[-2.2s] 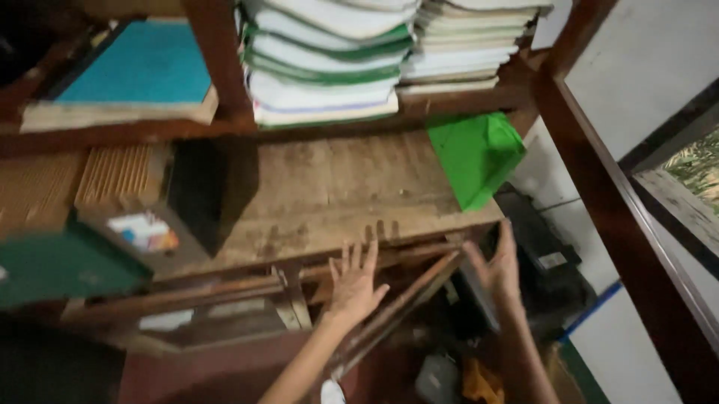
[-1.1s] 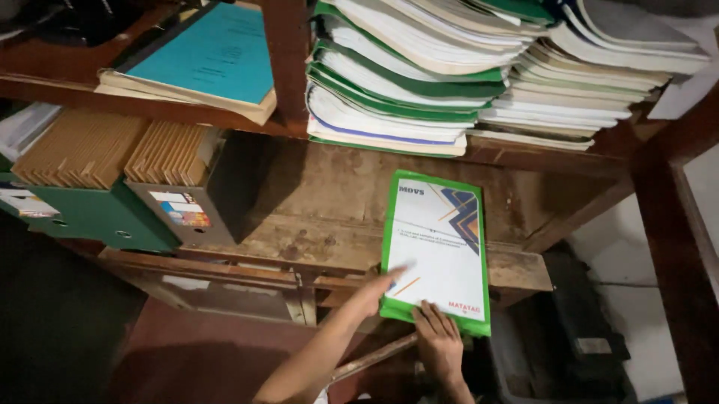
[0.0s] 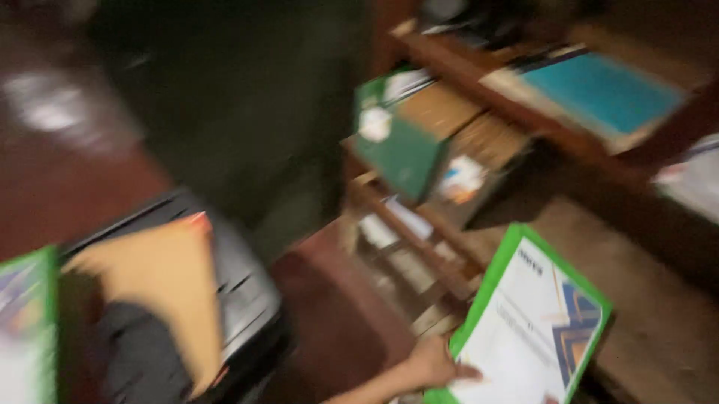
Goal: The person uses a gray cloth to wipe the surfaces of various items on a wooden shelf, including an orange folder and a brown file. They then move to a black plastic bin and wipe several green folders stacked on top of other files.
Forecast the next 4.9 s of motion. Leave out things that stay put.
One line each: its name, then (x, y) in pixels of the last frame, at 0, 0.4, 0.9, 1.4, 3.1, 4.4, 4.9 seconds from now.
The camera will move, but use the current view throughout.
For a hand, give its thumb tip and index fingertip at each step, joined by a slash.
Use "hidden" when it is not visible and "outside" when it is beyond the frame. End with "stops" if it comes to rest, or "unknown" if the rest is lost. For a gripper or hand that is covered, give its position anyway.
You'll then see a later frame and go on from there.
green plastic folder with white MOVS label: (528, 331) (375, 334) (99, 351) (31, 360) (72, 342) (132, 304) (134, 286)
gray cloth: (140, 357) (140, 357) (123, 350) (107, 344) hidden outside (235, 364)
left hand: (480, 376)/(465, 341) (332, 397)/(323, 374) outside outside outside/(42, 339) (69, 309)/(86, 325) (74, 290)/(83, 305)
right hand: (555, 350)/(555, 355) (431, 363)/(444, 365) (201, 356)/(227, 337) (156, 343)/(171, 337) unknown

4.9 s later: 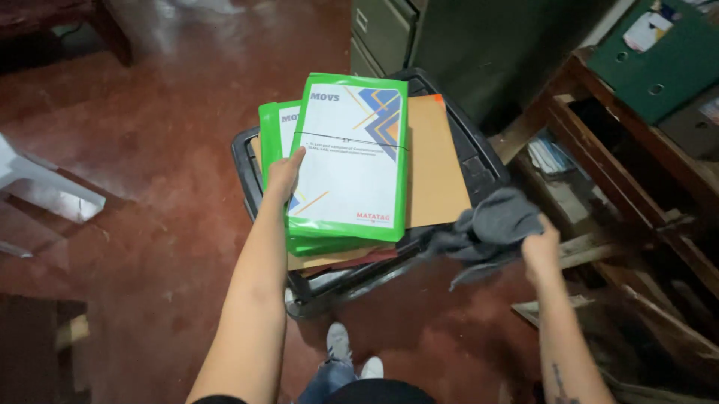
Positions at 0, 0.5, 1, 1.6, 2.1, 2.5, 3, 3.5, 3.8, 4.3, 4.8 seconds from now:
green plastic folder with white MOVS label: (351, 157) (353, 160) (381, 185) (391, 184) (381, 187) (375, 175) (373, 174) (372, 180) (363, 177) (356, 172) (363, 172)
gray cloth: (489, 233) (474, 104) (357, 213) (353, 208) (424, 196) (394, 197) (435, 140) (341, 133) (403, 112) (363, 111) (413, 178)
left hand: (308, 150)/(298, 166) (309, 152)/(307, 171) (335, 180)/(331, 194) (334, 189)/(337, 190) (338, 178)/(333, 182) (338, 176)/(321, 160) (370, 172)/(358, 153) (359, 205)/(349, 198) (357, 200)/(347, 193) (344, 194)/(335, 186) (349, 199)/(340, 191)
right hand: (524, 226)/(524, 214) (521, 74)/(523, 47) (319, 213)/(346, 177) (321, 219)/(324, 182) (400, 190)/(421, 168) (359, 213)/(375, 177) (426, 152)/(450, 121) (318, 146)/(315, 122) (383, 105)/(395, 85) (332, 117)/(344, 93) (421, 165)/(434, 156)

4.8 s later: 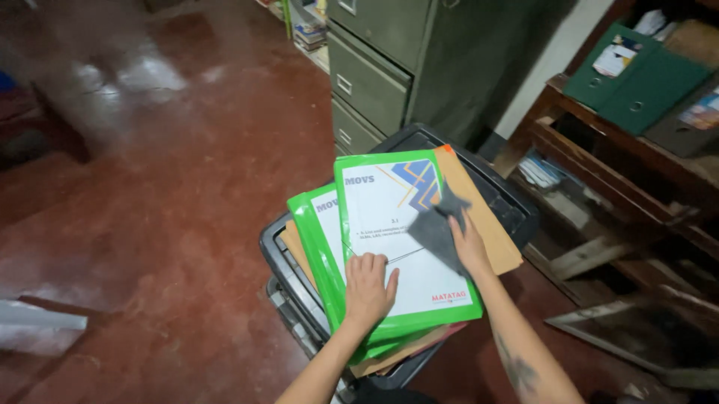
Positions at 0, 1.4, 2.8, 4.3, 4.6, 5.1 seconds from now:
gray cloth: (444, 230) (374, 185) (456, 246) (450, 290) (416, 205) (391, 171)
left hand: (397, 271)/(386, 265) (386, 230)/(385, 227) (434, 254)/(423, 222) (392, 244)/(374, 219) (392, 247)/(369, 219) (398, 247)/(370, 220)
right hand: (451, 218)/(458, 205) (345, 197)/(348, 171) (460, 227)/(473, 230) (415, 296)/(415, 268) (376, 225)/(371, 197) (356, 185)/(358, 161)

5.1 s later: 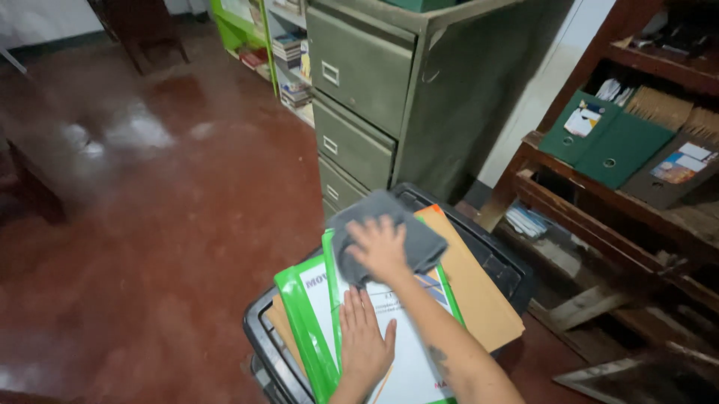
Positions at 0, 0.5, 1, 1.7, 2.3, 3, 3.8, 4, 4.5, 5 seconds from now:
green plastic folder with white MOVS label: (399, 314) (396, 308) (403, 311) (446, 271) (405, 287) (398, 302) (396, 321) (395, 322) (403, 329) (387, 331)
gray cloth: (384, 238) (439, 304) (451, 332) (517, 343) (439, 352) (380, 352) (419, 337) (424, 359) outside (454, 352)
left hand: (395, 322)/(364, 292) (389, 304)/(350, 280) (365, 282)/(341, 283) (332, 238)/(388, 238) (346, 251)/(370, 241) (357, 259)/(323, 257) (396, 299)/(392, 285) (400, 302)/(390, 284) (453, 341)/(466, 323) (429, 343)/(434, 338)
right hand: (349, 253)/(350, 228) (451, 301)/(462, 285) (446, 324)/(466, 304) (506, 363)/(544, 308) (412, 381)/(386, 336) (356, 375)/(351, 337) (390, 350)/(395, 317) (402, 365)/(405, 331) outside (441, 325)/(447, 297)

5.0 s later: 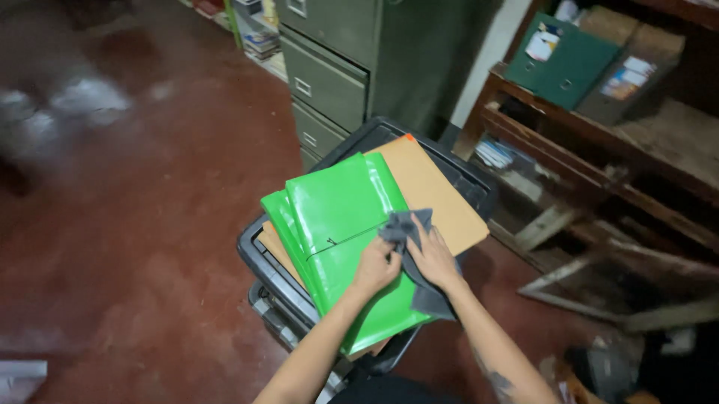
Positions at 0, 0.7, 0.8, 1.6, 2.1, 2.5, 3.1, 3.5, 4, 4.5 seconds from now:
green plastic folder with white MOVS label: (359, 247) (348, 245) (355, 246) (367, 250) (382, 263) (369, 255) (365, 266) (361, 252) (351, 250) (349, 252)
gray cloth: (418, 256) (416, 269) (396, 234) (454, 227) (354, 199) (339, 216) (353, 191) (386, 235) (374, 256) (352, 219)
left hand: (397, 253)/(402, 249) (385, 240)/(366, 213) (386, 244)/(369, 218) (376, 264)/(373, 242) (382, 295)/(380, 267) (372, 300)/(373, 270) (368, 302)/(363, 277) (370, 261)/(366, 239) (371, 243)/(369, 216) (355, 240)/(348, 209)
right hand: (406, 234)/(412, 212) (396, 255)/(403, 228) (389, 224)/(396, 202) (462, 209)/(463, 203) (321, 202)/(329, 176) (300, 226)/(313, 196) (320, 179)/(329, 173) (380, 206)/(396, 203) (331, 265)/(339, 234) (320, 223)/(336, 192)

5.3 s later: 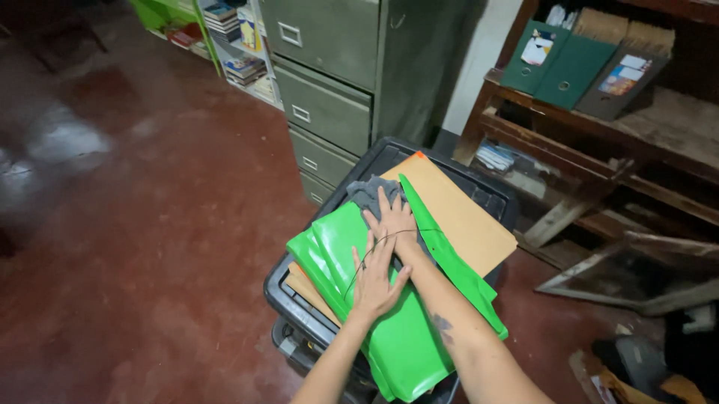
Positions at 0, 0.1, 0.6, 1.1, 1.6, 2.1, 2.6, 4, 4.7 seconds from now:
green plastic folder with white MOVS label: (402, 283) (403, 285) (399, 275) (407, 282) (399, 271) (390, 271) (390, 283) (411, 282) (410, 279)
gray cloth: (380, 202) (380, 203) (441, 328) (369, 205) (439, 303) (561, 387) (442, 281) (428, 264) (353, 217)
left hand: (415, 271)/(399, 237) (414, 270)/(398, 237) (414, 274)/(393, 239) (410, 265)/(394, 233) (408, 260)/(388, 231) (442, 292)/(436, 273) (424, 273)/(424, 259) (351, 250)/(325, 235) (347, 253)/(324, 241)
right hand: (367, 215)/(382, 190) (368, 221)/(381, 195) (409, 350)/(413, 309) (355, 219)/(365, 193) (405, 298)/(416, 268) (569, 347)/(578, 343) (427, 254)/(437, 235) (397, 269)/(394, 241) (329, 219)/(328, 201)

